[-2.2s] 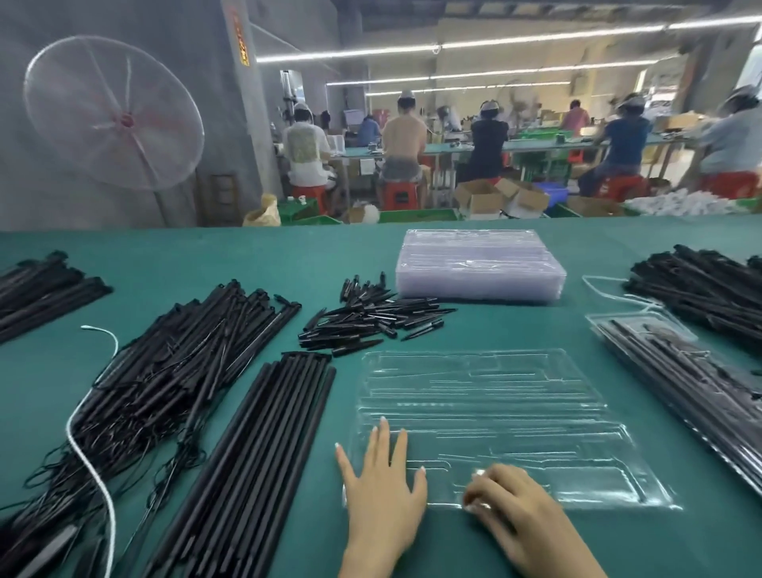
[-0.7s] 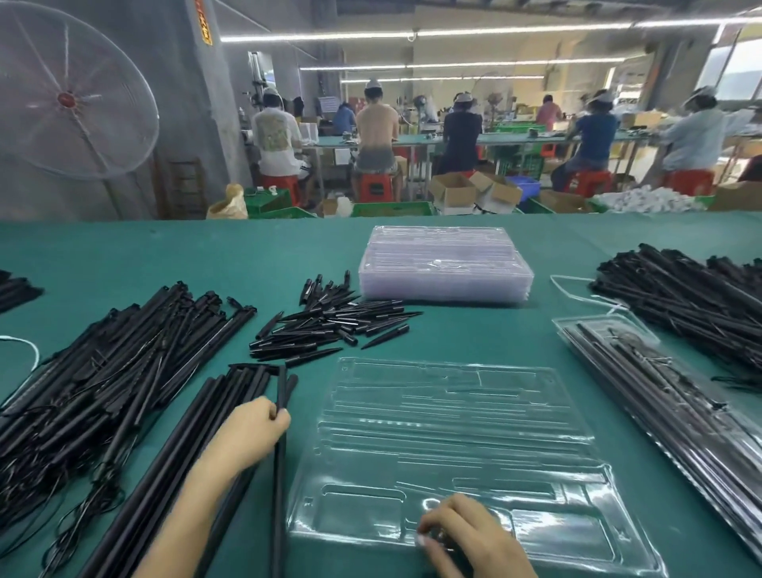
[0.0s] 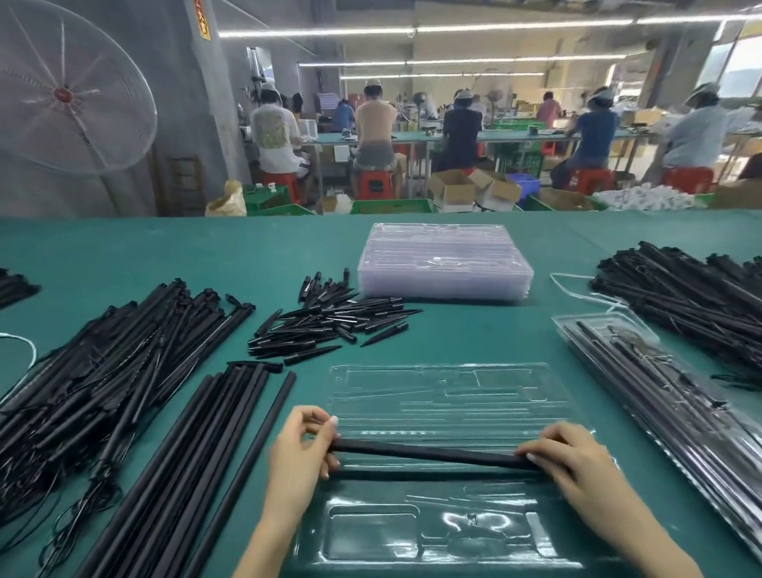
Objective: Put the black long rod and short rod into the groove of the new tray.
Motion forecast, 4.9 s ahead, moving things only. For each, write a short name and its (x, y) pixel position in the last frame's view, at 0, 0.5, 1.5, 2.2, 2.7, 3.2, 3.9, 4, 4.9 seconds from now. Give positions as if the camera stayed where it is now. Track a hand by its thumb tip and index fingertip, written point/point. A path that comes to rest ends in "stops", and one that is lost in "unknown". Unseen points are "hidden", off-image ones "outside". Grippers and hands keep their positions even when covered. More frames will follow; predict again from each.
long black rod: (435, 454) (435, 461) (432, 472) (432, 471) (448, 471) (444, 451) (448, 432) (442, 442) (435, 451)
left hand: (330, 421)/(327, 424) (359, 469)/(360, 459) (359, 473)/(362, 469) (331, 456)/(352, 457) (283, 432)/(308, 414) (290, 441)/(319, 435) (347, 466)/(312, 414) (342, 466)/(311, 412) (339, 458)/(358, 441)
right hand: (533, 470)/(517, 464) (514, 473)/(508, 466) (522, 479)/(515, 471) (525, 470)/(523, 468) (541, 461)/(535, 459) (532, 469)/(528, 464) (525, 460)/(523, 461) (518, 462)/(516, 460) (509, 466)/(499, 456)

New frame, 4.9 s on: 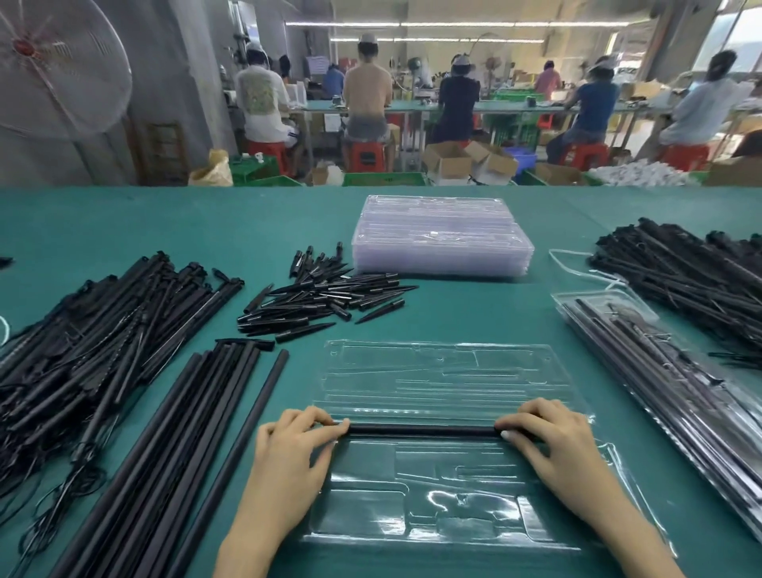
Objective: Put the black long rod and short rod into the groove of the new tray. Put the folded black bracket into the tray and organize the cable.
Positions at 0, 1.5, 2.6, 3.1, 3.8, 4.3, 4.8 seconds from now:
long black rod: (436, 431) (451, 441) stops
short pointed black rod: hidden (551, 420) (508, 491) (447, 559) stops
folded black bracket with cable: hidden hidden hidden (109, 369) (153, 335) (235, 314) (245, 314)
left hand: (336, 438)/(355, 421) (480, 399)/(469, 392) (230, 335)/(225, 318) (145, 356)/(125, 350) (148, 338)/(145, 343) (192, 416)/(196, 388) (189, 480)/(223, 476)
right hand: (508, 444)/(499, 435) (562, 402)/(545, 420) (517, 441)/(518, 456) (451, 421)/(461, 437) (247, 370)/(244, 362) (233, 288)/(225, 310) (247, 266)/(243, 291)

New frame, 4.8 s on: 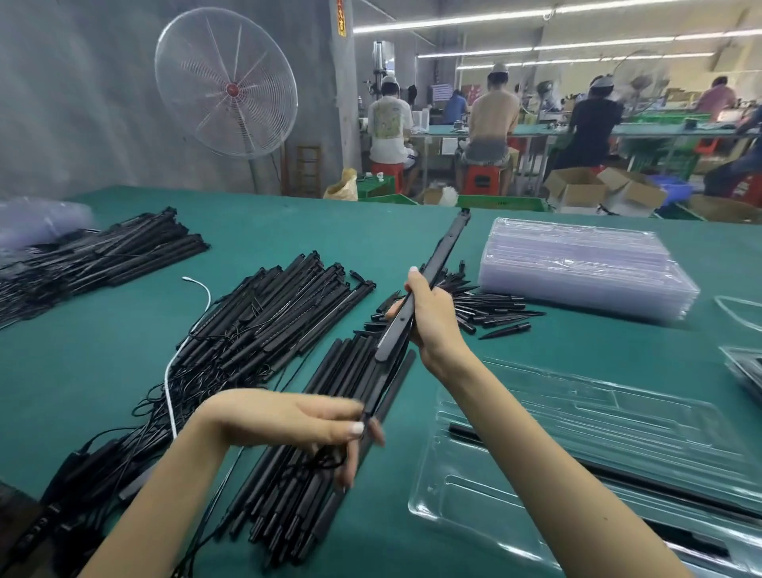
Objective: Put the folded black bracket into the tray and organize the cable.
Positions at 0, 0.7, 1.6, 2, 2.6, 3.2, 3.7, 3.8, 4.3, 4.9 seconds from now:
folded black bracket with cable: (411, 310) (319, 393) (342, 432) (353, 451) (321, 414) (374, 365) (490, 276) (545, 244) (574, 173) (601, 276)
left hand: (369, 433)/(384, 440) (268, 327)/(274, 363) unknown
right hand: (410, 270)/(403, 291) (274, 381)/(249, 391) unknown

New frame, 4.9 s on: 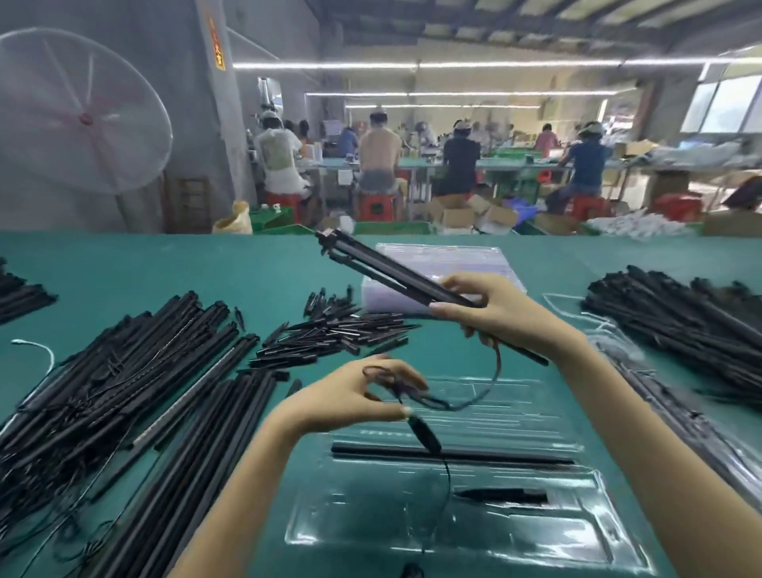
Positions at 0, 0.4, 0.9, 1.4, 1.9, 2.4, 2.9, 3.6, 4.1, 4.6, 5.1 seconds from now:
folded black bracket with cable: (423, 290) (403, 330) (382, 338) (393, 338) (411, 366) (403, 372) (403, 469) (412, 473) (420, 447) (430, 465) (423, 467)
left hand: (403, 403)/(425, 387) (337, 274)/(326, 269) (304, 308)/(325, 316) (283, 324)/(305, 315) (291, 348)/(306, 339) (274, 355)/(281, 343) (280, 364)/(307, 368) (305, 402)/(309, 398) (314, 407)/(317, 411) (322, 433)/(323, 438) (322, 430)/(327, 437)
right hand: (429, 304)/(426, 300) (413, 355)/(411, 339) (499, 377)/(484, 322) (565, 366)/(553, 378) (584, 353)/(569, 371) (573, 364)/(550, 372) (576, 382)/(564, 412) (660, 360)/(653, 311) (601, 380)/(594, 360) (559, 450)/(563, 422) (559, 438)/(555, 420)

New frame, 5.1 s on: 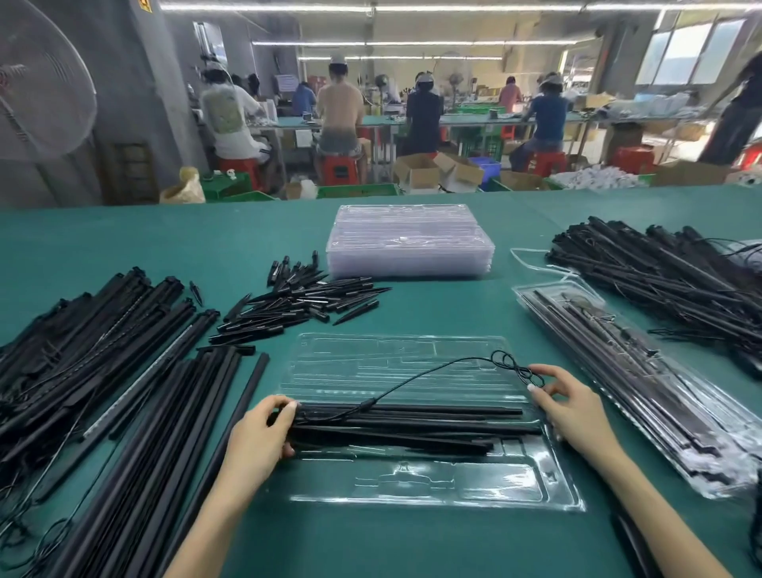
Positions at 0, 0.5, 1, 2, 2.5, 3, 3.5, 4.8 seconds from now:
open clear plastic tray: (412, 415) (412, 415) (406, 402) (398, 401) stops
left hand: (293, 403)/(299, 409) (347, 422)/(359, 389) (350, 414)/(357, 378) (359, 423)/(372, 395) (371, 444)/(384, 404) (365, 442)/(384, 404) (312, 421)/(321, 368) (419, 438)/(431, 396)
right hand: (529, 388)/(525, 371) (515, 397)/(520, 369) (520, 369)/(522, 354) (571, 380)/(554, 371) (507, 403)/(498, 389) (488, 396)/(492, 396) (489, 411)/(503, 413) (581, 412)/(568, 388)

